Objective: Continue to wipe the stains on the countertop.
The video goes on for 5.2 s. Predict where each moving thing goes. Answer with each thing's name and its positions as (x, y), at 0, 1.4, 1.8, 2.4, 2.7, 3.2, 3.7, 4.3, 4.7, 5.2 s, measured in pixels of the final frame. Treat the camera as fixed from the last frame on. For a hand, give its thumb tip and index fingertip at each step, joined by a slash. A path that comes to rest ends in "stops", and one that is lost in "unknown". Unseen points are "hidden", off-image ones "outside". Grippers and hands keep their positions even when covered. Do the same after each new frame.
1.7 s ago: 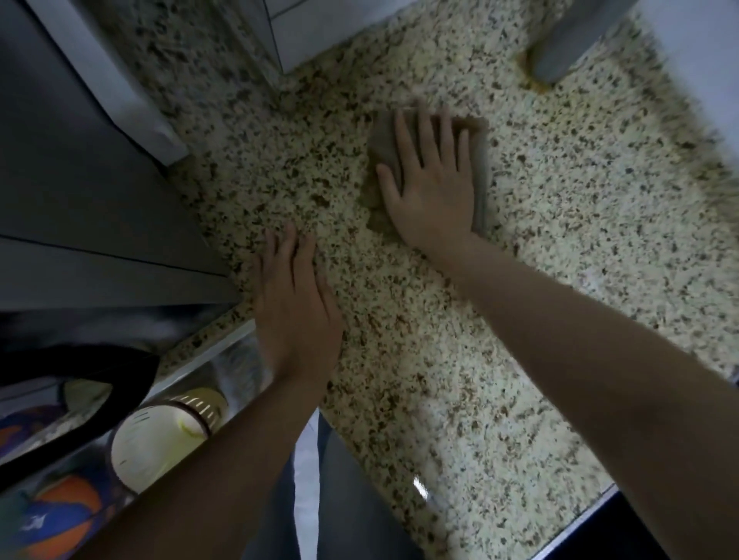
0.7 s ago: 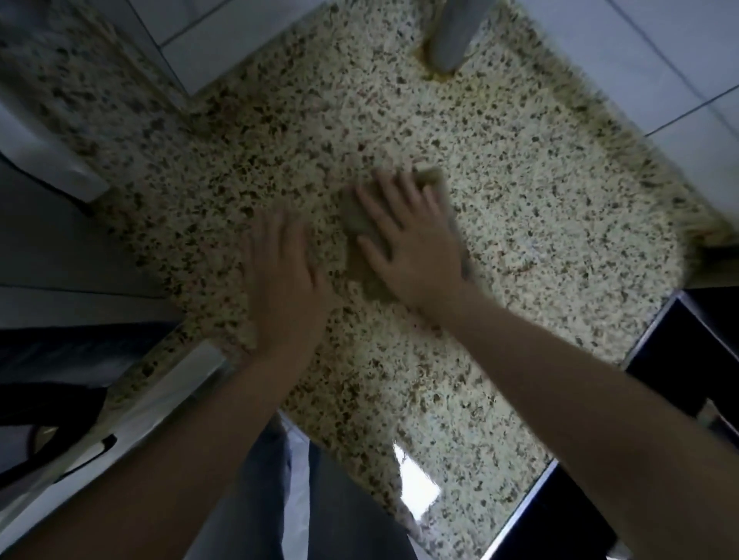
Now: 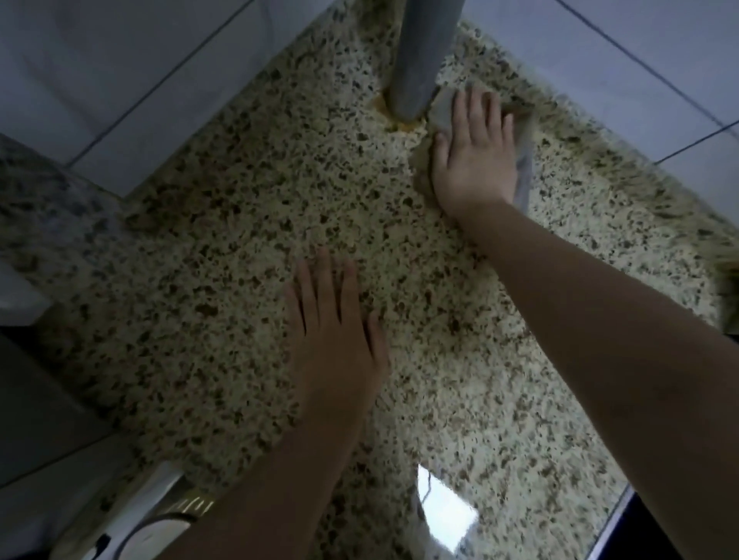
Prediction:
grey-brown cleaning rag: (476, 150) (518, 175) (502, 179) (616, 292) (688, 307) (490, 212) (343, 171) (251, 248) (282, 429) (384, 455)
left hand: (368, 311)/(339, 263) (383, 313)/(368, 261) (428, 305)/(427, 255) (485, 311)/(479, 261) (421, 278)/(401, 225) (309, 284)/(273, 242) (236, 354)/(206, 319) (196, 422)/(150, 383) (191, 497)/(173, 419) (224, 516)/(209, 466)
right hand: (442, 131)/(466, 89) (490, 155)/(520, 114) (475, 155)/(505, 117) (608, 259)/(665, 240) (681, 277)/(716, 249) (453, 200)/(470, 150) (300, 165)/(310, 120) (193, 248)/(210, 191) (235, 441)/(240, 381) (343, 441)/(366, 377)

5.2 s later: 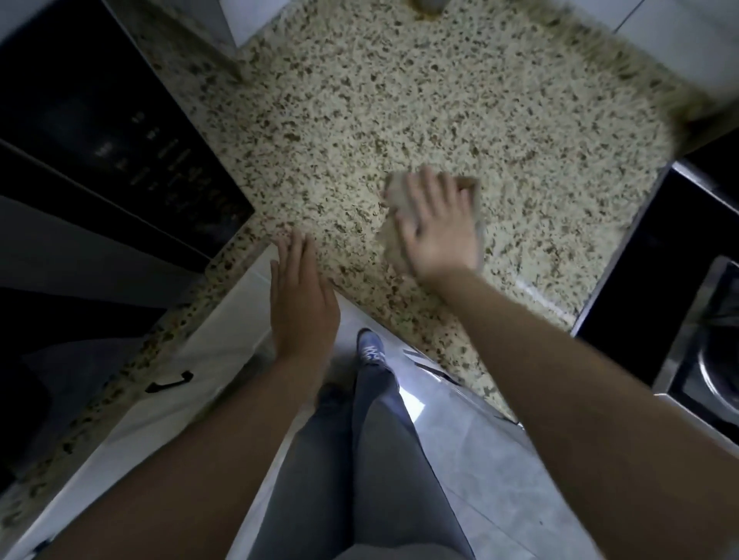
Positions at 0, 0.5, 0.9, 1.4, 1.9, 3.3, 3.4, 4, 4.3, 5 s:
grey-brown cleaning rag: (432, 222) (412, 175) (417, 284) (450, 271) (471, 183) (580, 243) (550, 279) (445, 276) (442, 293) (340, 221)
left hand: (315, 273)/(303, 236) (317, 277)/(299, 239) (362, 263)/(346, 232) (419, 240)/(409, 220) (429, 236)/(439, 205) (490, 204)/(475, 182) (491, 203)/(476, 183) (369, 243)/(380, 232) (344, 232)/(357, 215) (289, 264)/(279, 221)
right hand: (403, 205)/(417, 163) (382, 159)/(391, 127) (379, 278)/(390, 237) (415, 265)/(431, 223) (443, 174)/(445, 142) (552, 228)/(572, 197) (518, 271)/(534, 236) (415, 254)/(448, 224) (416, 279)/(438, 245) (302, 229)/(317, 190)

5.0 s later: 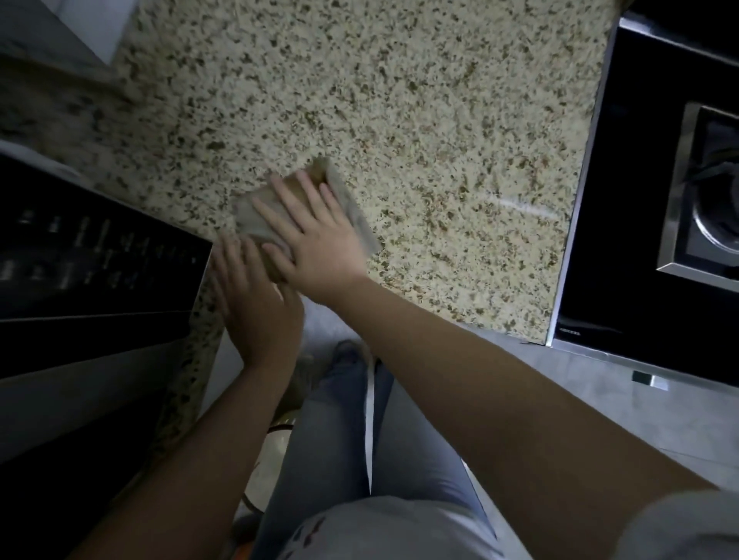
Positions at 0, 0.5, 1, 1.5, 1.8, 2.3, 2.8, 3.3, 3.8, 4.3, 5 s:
grey-brown cleaning rag: (304, 217) (501, 214) (548, 232) (556, 246) (547, 274) (591, 138) (602, 65) (561, 247) (561, 290) outside outside
left hand: (270, 281)/(241, 241) (339, 283)/(341, 243) (398, 280)/(409, 260) (456, 267)/(474, 241) (496, 219)/(509, 188) (510, 174)/(519, 143) (507, 171)/(515, 146) (515, 171)/(518, 143) (567, 232)/(569, 242) outside outside
right hand: (268, 241)/(266, 194) (464, 198)/(489, 160) (521, 216)/(548, 181) (531, 226)/(556, 195) (520, 258)/(541, 224) (570, 121)/(597, 89) (582, 46)/(608, 12) (536, 241)/(554, 205) (599, 275)/(568, 258) outside outside

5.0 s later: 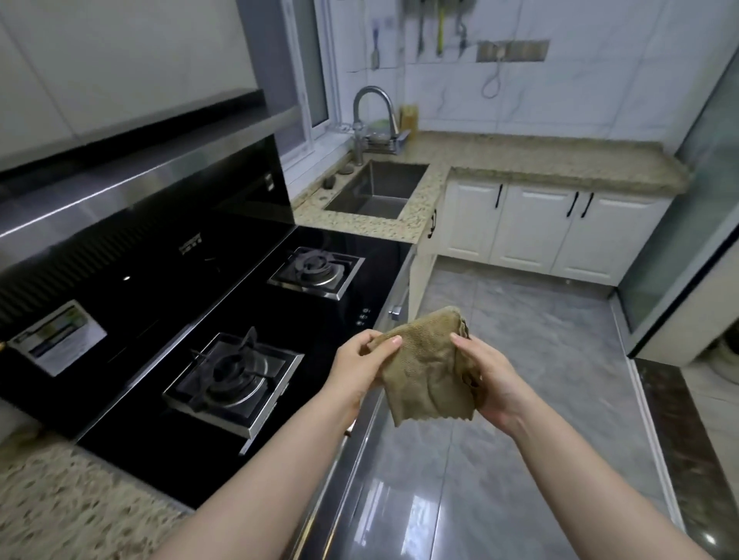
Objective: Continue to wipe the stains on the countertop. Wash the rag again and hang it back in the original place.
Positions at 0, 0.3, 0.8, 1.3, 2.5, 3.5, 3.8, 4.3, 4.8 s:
grey-brown cleaning rag: (426, 367) (477, 327) (525, 277) (517, 235) (524, 169) (487, 141) (482, 128) (454, 131) (425, 142)
left hand: (401, 341)/(398, 348) (451, 300)/(449, 306) (498, 255)/(496, 258) (497, 211)/(495, 210) (515, 153)/(509, 159) (468, 136)/(468, 138) (465, 122)/(471, 130) (440, 121)/(451, 126) (417, 134)/(422, 141)
right hand: (448, 337)/(434, 338) (499, 306)/(489, 306) (550, 265)/(540, 263) (540, 225)/(537, 225) (536, 157)/(539, 161) (488, 123)/(490, 127) (474, 117)/(477, 119) (452, 121)/(450, 118) (426, 136)/(423, 136)

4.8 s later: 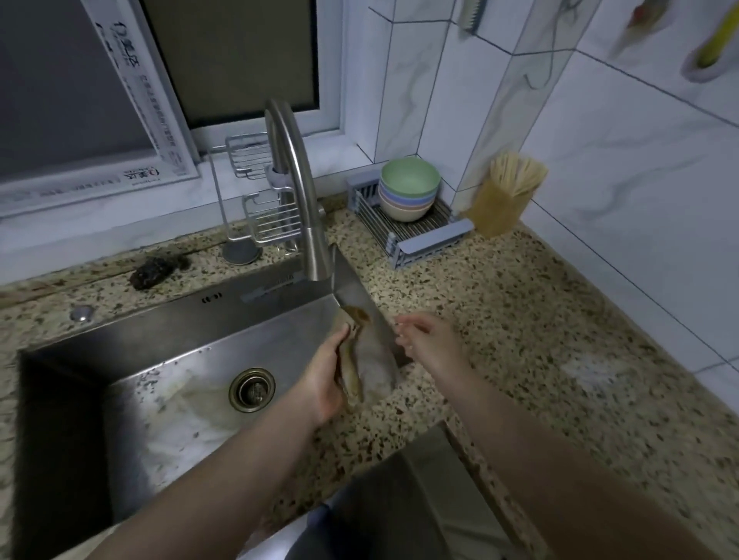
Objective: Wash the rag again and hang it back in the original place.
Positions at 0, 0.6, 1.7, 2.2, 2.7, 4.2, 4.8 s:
grey-brown cleaning rag: (364, 356) (341, 324) (333, 311) (319, 327) (314, 328) (295, 318) (304, 317)
left hand: (352, 323)/(373, 338) (311, 291)/(339, 300) (294, 285)/(322, 283) (298, 302)/(324, 298) (277, 294)/(288, 312) (280, 314)/(272, 322) (285, 307)/(280, 321)
right hand: (403, 326)/(394, 323) (351, 242)/(342, 237) (329, 200)/(327, 198) (305, 311)/(297, 313) (313, 291)/(315, 310) (301, 286)/(295, 293) (308, 298)/(322, 280)

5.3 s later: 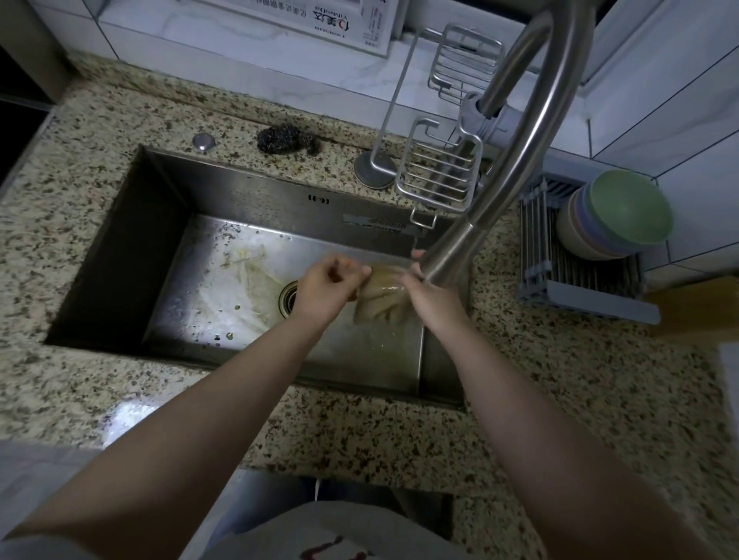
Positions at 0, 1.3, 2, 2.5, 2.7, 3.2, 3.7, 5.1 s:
grey-brown cleaning rag: (382, 294) (403, 286) (398, 293) (385, 295) (373, 302) (380, 296) (385, 289) (397, 306)
left hand: (369, 273)/(358, 270) (315, 271)/(364, 283) (320, 295)/(360, 302) (370, 286)/(383, 301) (371, 281)/(380, 296) (371, 256)/(366, 270) (356, 272)/(358, 254) (368, 287)/(357, 277)
right hand: (400, 269)/(401, 269) (413, 266)/(397, 269) (388, 262)/(384, 260) (415, 258)/(372, 267) (379, 269)/(372, 276) (385, 278)/(391, 278) (412, 275)/(417, 268) (398, 301)/(400, 284)

